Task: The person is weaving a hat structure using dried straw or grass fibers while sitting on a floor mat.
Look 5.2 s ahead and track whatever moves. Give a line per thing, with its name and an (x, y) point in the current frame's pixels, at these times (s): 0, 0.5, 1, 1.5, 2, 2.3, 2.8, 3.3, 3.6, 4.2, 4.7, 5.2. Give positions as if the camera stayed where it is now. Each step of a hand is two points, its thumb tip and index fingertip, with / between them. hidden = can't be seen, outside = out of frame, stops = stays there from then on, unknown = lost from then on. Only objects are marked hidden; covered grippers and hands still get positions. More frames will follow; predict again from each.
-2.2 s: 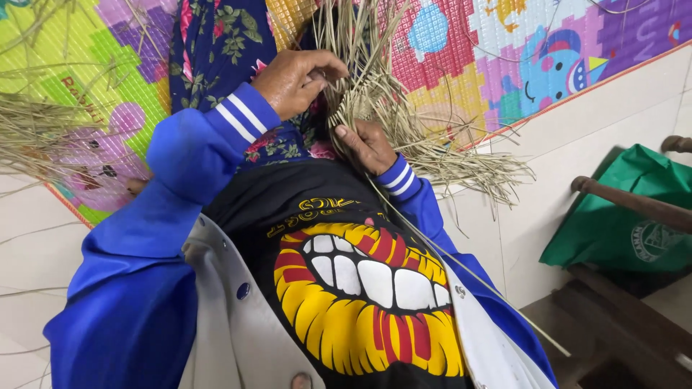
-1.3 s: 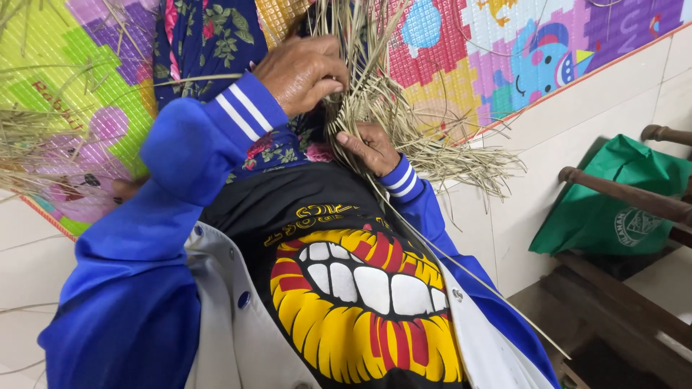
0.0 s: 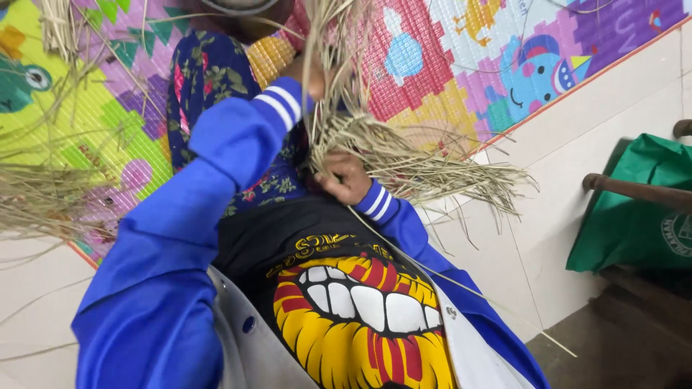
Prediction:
partly woven straw hat with long loose fibers: (344, 135) (355, 121) (357, 114) (351, 111) (347, 109) (346, 106) (348, 103) (347, 104) (346, 104) (343, 112) (339, 105) (343, 103)
right hand: (319, 176)/(332, 184) (324, 154)/(338, 171) (324, 143)/(338, 158) (330, 154)/(341, 159) (338, 134)/(337, 117) (335, 122)/(331, 105) (343, 116)/(338, 105) (341, 117)/(334, 111) (334, 117)/(331, 106) (334, 119)/(337, 116) (325, 102)/(327, 106) (327, 103)/(332, 109)

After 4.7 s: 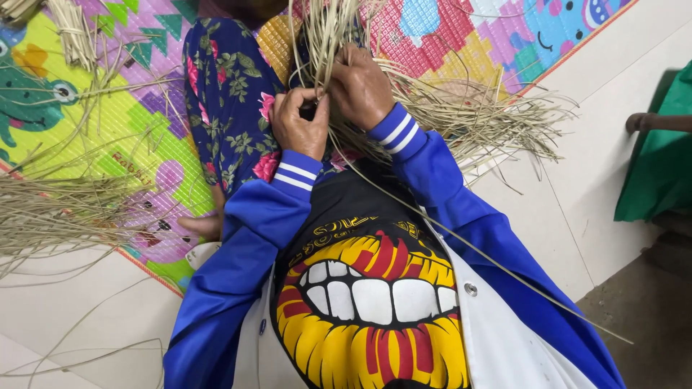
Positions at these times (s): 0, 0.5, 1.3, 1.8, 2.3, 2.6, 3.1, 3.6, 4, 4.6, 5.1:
partly woven straw hat with long loose fibers: (342, 78) (343, 76) (354, 86) (349, 93) (350, 90) (349, 91) (348, 93) (350, 95) (348, 94) (345, 95) (341, 98)
left hand: (325, 99)/(317, 99) (328, 95)/(321, 85) (332, 111)/(317, 77) (314, 99)/(298, 85) (321, 103)/(312, 106) (321, 100)/(314, 106) (323, 102)/(318, 104) (330, 102)/(322, 107) (333, 101)/(325, 105) (320, 104)/(308, 88) (318, 105)/(315, 108)
right hand: (325, 78)/(330, 81) (326, 79)/(332, 86) (340, 95)/(344, 93) (330, 100)/(335, 91) (333, 98)/(334, 89) (332, 96)/(334, 90) (332, 98)/(331, 92) (333, 94)/(338, 92) (340, 90)/(345, 91) (339, 96)/(347, 97) (339, 98)/(343, 92)

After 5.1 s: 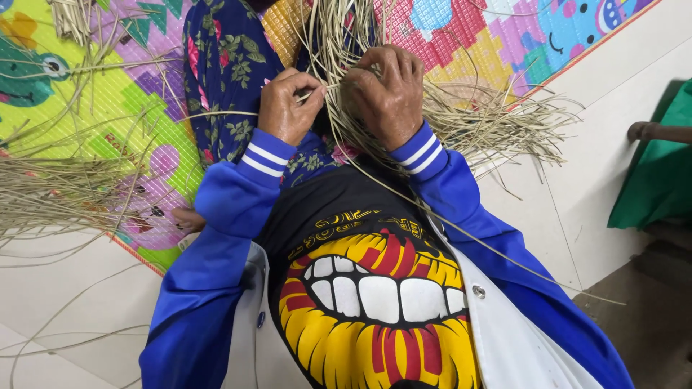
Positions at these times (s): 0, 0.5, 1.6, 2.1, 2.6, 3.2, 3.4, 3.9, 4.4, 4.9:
partly woven straw hat with long loose fibers: (350, 84) (353, 80) (354, 81) (362, 82) (362, 84) (363, 81) (361, 84) (360, 85) (361, 85) (363, 89)
left hand: (325, 90)/(322, 94) (329, 100)/(327, 103) (331, 99)/(335, 94) (334, 98)/(336, 92) (337, 100)/(339, 95) (341, 101)/(342, 99) (340, 106)/(337, 100) (334, 104)/(331, 97) (335, 101)/(333, 100) (338, 103)/(338, 101)
right hand: (348, 84)/(353, 78) (343, 90)/(352, 91) (334, 117)/(337, 115) (340, 116)/(347, 109) (348, 115)/(357, 116) (345, 97)/(343, 96) (333, 102)/(337, 103) (335, 95)/(340, 86) (341, 130)/(340, 114) (347, 122)/(350, 127)

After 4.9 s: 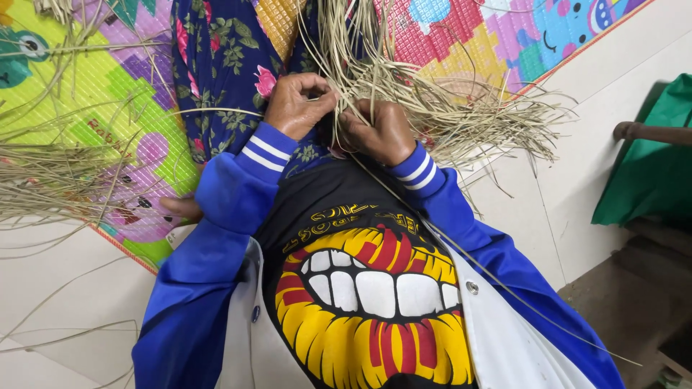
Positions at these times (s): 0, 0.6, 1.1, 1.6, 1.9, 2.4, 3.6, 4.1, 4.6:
right hand: (345, 118)/(348, 122) (338, 95)/(343, 95) (355, 94)/(354, 82) (342, 102)/(346, 96) (343, 119)/(346, 110) (339, 92)/(346, 84) (342, 92)/(343, 89) (344, 90)/(349, 72) (348, 113)/(348, 105)

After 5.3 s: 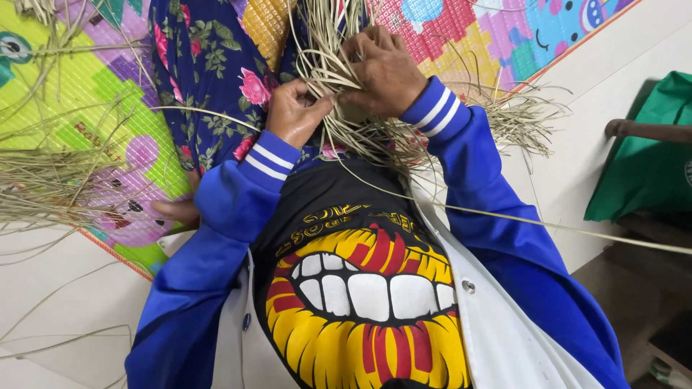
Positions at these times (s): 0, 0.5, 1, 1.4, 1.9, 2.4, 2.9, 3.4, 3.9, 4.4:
partly woven straw hat with long loose fibers: (348, 86) (350, 92) (357, 94) (367, 95) (359, 95) (364, 92) (366, 92) (359, 95) (358, 99) (361, 91)
left hand: (330, 102)/(326, 95) (333, 100)/(330, 90) (338, 102)/(332, 101) (339, 103)/(334, 101) (346, 106)/(339, 102) (344, 104)/(340, 102) (345, 104)/(337, 106) (346, 106)/(347, 96) (339, 102)/(333, 102) (333, 106)/(330, 102)
right hand: (341, 95)/(344, 79) (347, 99)/(343, 88) (349, 96)/(350, 85) (354, 125)/(356, 123) (350, 121)/(356, 117) (350, 117)/(352, 120) (358, 120)/(353, 116) (352, 96)/(354, 100) (370, 90)/(378, 72) (349, 118)/(352, 117)

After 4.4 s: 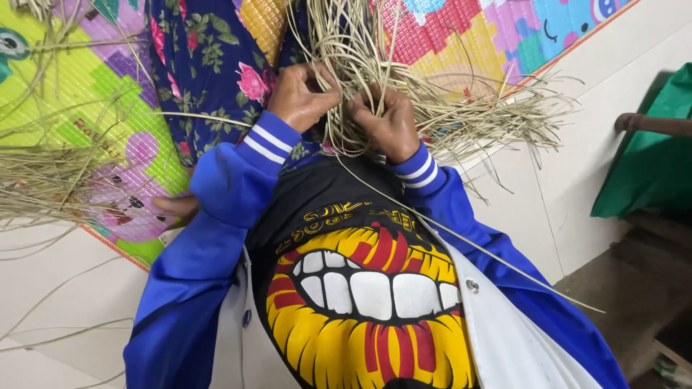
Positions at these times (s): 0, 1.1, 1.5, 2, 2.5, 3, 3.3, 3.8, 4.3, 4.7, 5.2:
partly woven straw hat with long loose fibers: (363, 80) (351, 89) (356, 89) (353, 88) (352, 84) (349, 82) (349, 87) (348, 88) (348, 88) (361, 75) (397, 74)
left hand: (335, 96)/(331, 91) (339, 94)/(340, 80) (339, 91)/(333, 86) (341, 88)/(339, 84) (332, 90)/(335, 82) (335, 92)/(333, 77) (341, 94)/(336, 82) (341, 94)/(331, 95) (337, 92)/(329, 90) (342, 84)/(330, 81) (339, 73)/(334, 73)
right hand: (352, 108)/(354, 107) (352, 92)/(346, 67) (362, 85)/(349, 70) (358, 90)/(351, 82) (355, 99)/(360, 84) (352, 89)/(346, 77) (343, 86)/(342, 79) (349, 83)/(339, 79) (338, 90)/(346, 88) (364, 109)/(361, 102) outside

